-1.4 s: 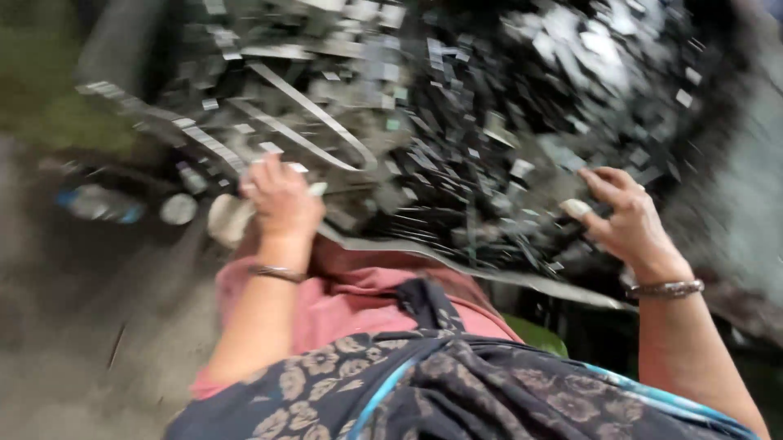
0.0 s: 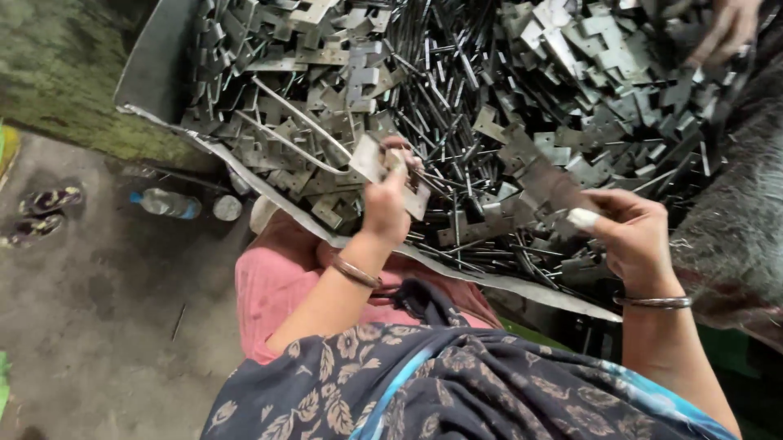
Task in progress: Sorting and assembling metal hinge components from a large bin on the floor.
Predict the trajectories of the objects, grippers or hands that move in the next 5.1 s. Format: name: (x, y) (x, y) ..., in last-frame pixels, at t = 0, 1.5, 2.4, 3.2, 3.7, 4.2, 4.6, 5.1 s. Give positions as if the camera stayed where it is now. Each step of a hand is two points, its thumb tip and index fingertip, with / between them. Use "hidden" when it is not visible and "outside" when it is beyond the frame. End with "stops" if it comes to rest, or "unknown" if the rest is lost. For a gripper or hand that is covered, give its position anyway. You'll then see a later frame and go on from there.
steel hinge leaf: (389, 177) (417, 172) (368, 169) (496, 211) (642, 202) outside outside hidden
steel hinge leaf: (551, 183) (532, 207) (577, 186) (513, 205) (659, 200) outside outside hidden
steel hinge leaf: hidden hidden hidden hidden (395, 191) (362, 146) (409, 154) (456, 182)
steel hinge leaf: (471, 229) (471, 229) (471, 229) (471, 229) (471, 229) (471, 229) (495, 227) (535, 217)
left hand: (416, 169)/(409, 152) (396, 187)/(408, 163) (383, 152)/(389, 150) (452, 228)/(456, 191) (395, 199)/(401, 193) (329, 127)/(347, 110) (385, 154)/(398, 121) (456, 200)/(459, 180)
right hand: (575, 222)/(574, 197) (559, 215)/(547, 174) (588, 217)/(580, 186) (535, 234)/(522, 198) (771, 190)/outside (613, 172)/(609, 175) (534, 226)/(517, 219) (558, 240)/(556, 201)

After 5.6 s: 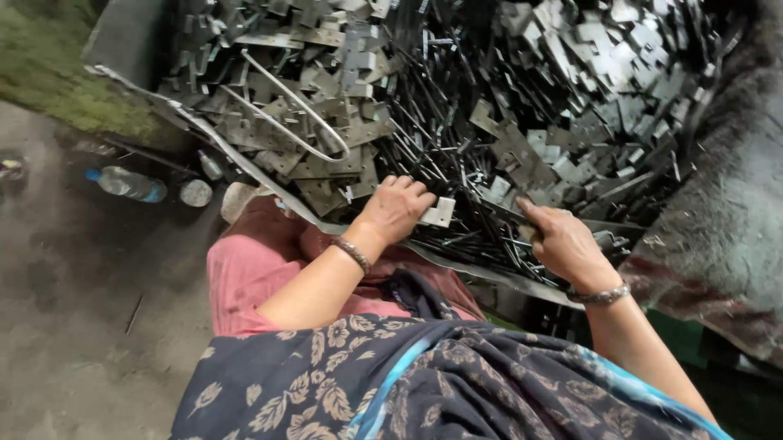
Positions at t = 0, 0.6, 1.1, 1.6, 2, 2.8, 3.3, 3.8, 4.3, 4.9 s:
steel hinge leaf: (428, 210) (395, 186) (495, 172) (764, 185) (734, 205) (734, 205) hidden hidden hidden hidden
steel hinge leaf: (509, 214) (511, 175) (510, 165) (775, 185) (750, 208) (750, 208) hidden hidden hidden hidden
steel hinge leaf: hidden hidden hidden (375, 130) (443, 149) (399, 179) (381, 168) (408, 195) (446, 179) (506, 195)
steel hinge leaf: hidden hidden hidden hidden (536, 157) (555, 159) (516, 183) (514, 187) (456, 178) (515, 191)
left hand: (419, 205)/(425, 203) (408, 168)/(413, 144) (504, 215)/(487, 149) (376, 151)/(376, 142) (423, 138)/(440, 140) (390, 183)/(398, 170) (402, 168)/(410, 156) (430, 186)/(436, 168) (477, 207)/(470, 182) (343, 188)/(330, 151)
right hand: (534, 233)/(520, 200) (522, 207)/(522, 178) (523, 216)/(527, 174) (779, 224)/outside (522, 178)/(543, 149) (564, 173)/(556, 158) (526, 189)/(509, 187) (515, 189)/(501, 190) (472, 230)/(454, 195) (534, 204)/(523, 172)

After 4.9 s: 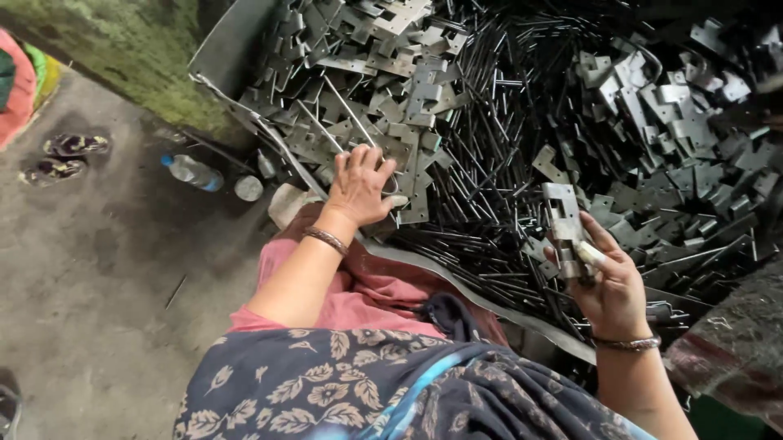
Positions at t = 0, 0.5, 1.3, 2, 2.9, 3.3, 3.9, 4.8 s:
steel hinge leaf: (558, 232) (665, 228) outside outside hidden hidden hidden hidden
steel hinge leaf: (568, 230) (675, 229) outside outside hidden hidden hidden hidden
steel hinge leaf: hidden hidden (473, 132) (477, 199) (537, 213) (640, 233) outside outside
steel hinge leaf: hidden hidden hidden (665, 227) (549, 211) (654, 234) outside outside
steel hinge leaf: hidden hidden hidden hidden (430, 199) (454, 189) (423, 156) (451, 170)
steel hinge leaf: hidden hidden hidden hidden hidden hidden (570, 227) (606, 216)
left hand: (395, 200)/(391, 163) (393, 196)/(368, 167) (430, 140)/(439, 130) (466, 198)/(484, 188) (537, 245)/(530, 204) (445, 206)/(455, 174) (417, 122)/(428, 115) (461, 160)/(464, 158)
right hand: (585, 245)/(577, 213) (700, 244)/(694, 226) (569, 213)/(601, 203) (689, 227)/(681, 210) (557, 253)/(561, 216) outside (579, 244)/(578, 212) (631, 235)/(636, 228)

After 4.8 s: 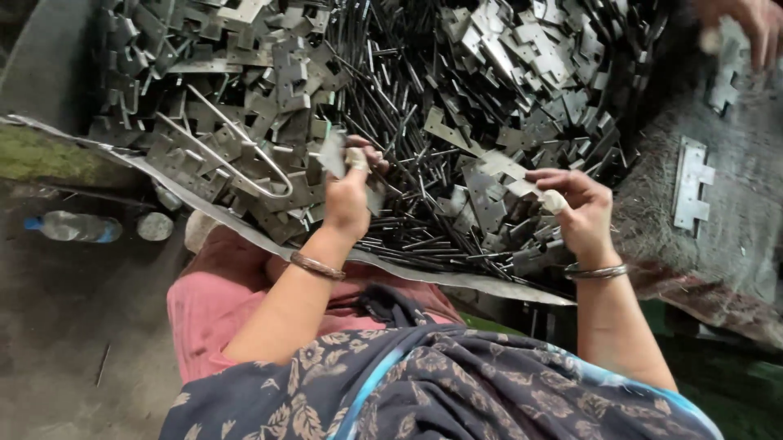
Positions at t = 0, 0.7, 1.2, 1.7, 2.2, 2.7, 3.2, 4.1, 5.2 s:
steel hinge leaf: (349, 169) (431, 196) (535, 194) (686, 191) (686, 191) (686, 191) (686, 191) (686, 191) hidden
steel hinge leaf: (514, 178) (442, 189) (547, 190) (699, 193) (699, 193) (699, 193) (699, 193) (699, 193) hidden
steel hinge leaf: hidden hidden (343, 174) (352, 169) (384, 195) (392, 206) (526, 171) (734, 207) (734, 207)
steel hinge leaf: hidden hidden hidden hidden (482, 204) (505, 188) (539, 167) (735, 219) (735, 219)
steel hinge leaf: hidden hidden hidden hidden hidden hidden hidden (337, 166) (349, 181)
steel hinge leaf: hidden hidden hidden hidden hidden hidden hidden (498, 182) (508, 200)
left hand: (367, 152)/(369, 150) (449, 222)/(431, 188) (359, 199)/(329, 169) (351, 163)/(339, 138) (393, 193)/(399, 185) (414, 185)/(417, 170) (425, 212)/(395, 163) (365, 186)/(349, 171) (360, 155)/(368, 150)
right hand: (541, 191)/(543, 183) (477, 230)/(472, 196) (673, 202)/(695, 162) (559, 185)/(586, 159) (491, 191)/(505, 170) (505, 192)/(505, 152) (559, 195)/(554, 170) (466, 211)/(488, 180) (524, 203)/(516, 174)

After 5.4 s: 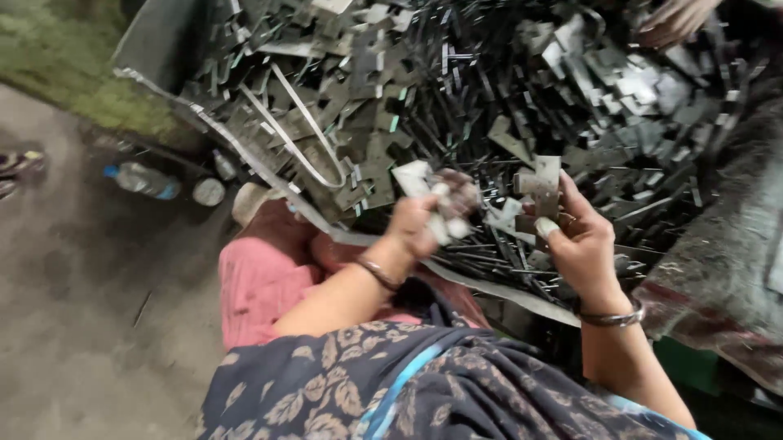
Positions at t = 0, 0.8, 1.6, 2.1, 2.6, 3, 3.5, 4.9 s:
steel hinge leaf: (426, 199) hidden outside stops
steel hinge leaf: (542, 199) hidden outside stops
steel hinge leaf: hidden hidden (387, 146) (460, 177) (374, 149) (450, 210) (433, 193) (773, 228)
steel hinge leaf: hidden hidden hidden (516, 208) (572, 213) (497, 201) (443, 191) outside
left hand: (444, 189)/(451, 175) (375, 209)/(384, 191) (346, 122)/(370, 102) (447, 190)/(452, 169) (361, 124)/(376, 127) (464, 214)/(474, 189) (428, 187)/(444, 186) (410, 171)/(416, 161)
right hand: (536, 224)/(547, 175) outside (515, 225)/(495, 190) (500, 238)/(504, 206) (596, 199)/(594, 171) (492, 207)/(502, 152) (465, 235)/(446, 192) (534, 214)/(525, 191)

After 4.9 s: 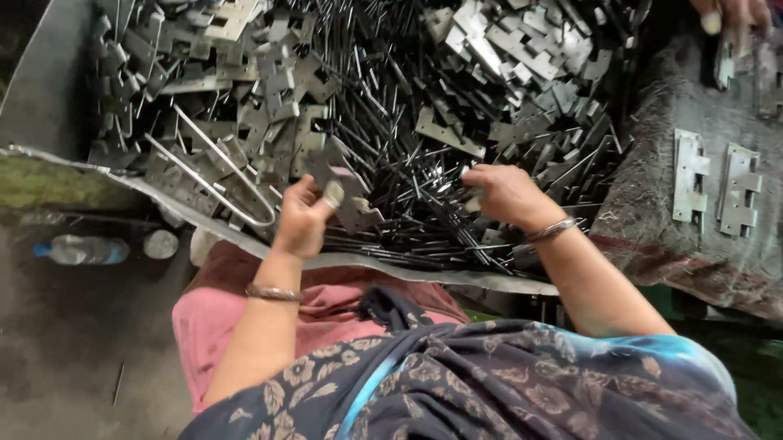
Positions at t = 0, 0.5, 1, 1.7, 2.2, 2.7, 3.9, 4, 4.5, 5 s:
steel hinge leaf: (343, 189) (391, 181) (402, 194) (289, 171) (368, 217) (450, 198) (671, 192) (671, 192) (671, 192) hidden
steel hinge leaf: hidden (513, 183) (495, 193) (476, 189) (388, 217) (457, 196) (684, 193) (684, 193) (684, 193) hidden
steel hinge leaf: hidden hidden hidden hidden hidden hidden (327, 164) (388, 159) (328, 168) (395, 199)
steel hinge leaf: hidden hidden (438, 201) (438, 201) (438, 201) (438, 201) (436, 221) (444, 221) (492, 183) (408, 200)
left hand: (341, 191)/(345, 180) (398, 186)/(382, 163) (393, 207)/(393, 192) (291, 149)/(289, 136) (387, 208)/(394, 183) (382, 206)/(373, 175) (361, 159)/(347, 144) (397, 171)/(386, 163) (343, 145)/(348, 142) (416, 195)/(412, 193)
right hand: (476, 206)/(462, 185) (503, 175)/(501, 157) (507, 178)/(496, 166) (493, 203)/(486, 194) (422, 233)/(409, 236) (485, 219)/(468, 184) (436, 224)/(429, 204) (446, 224)/(441, 213) (517, 190)/(523, 169) (433, 245)/(423, 212)

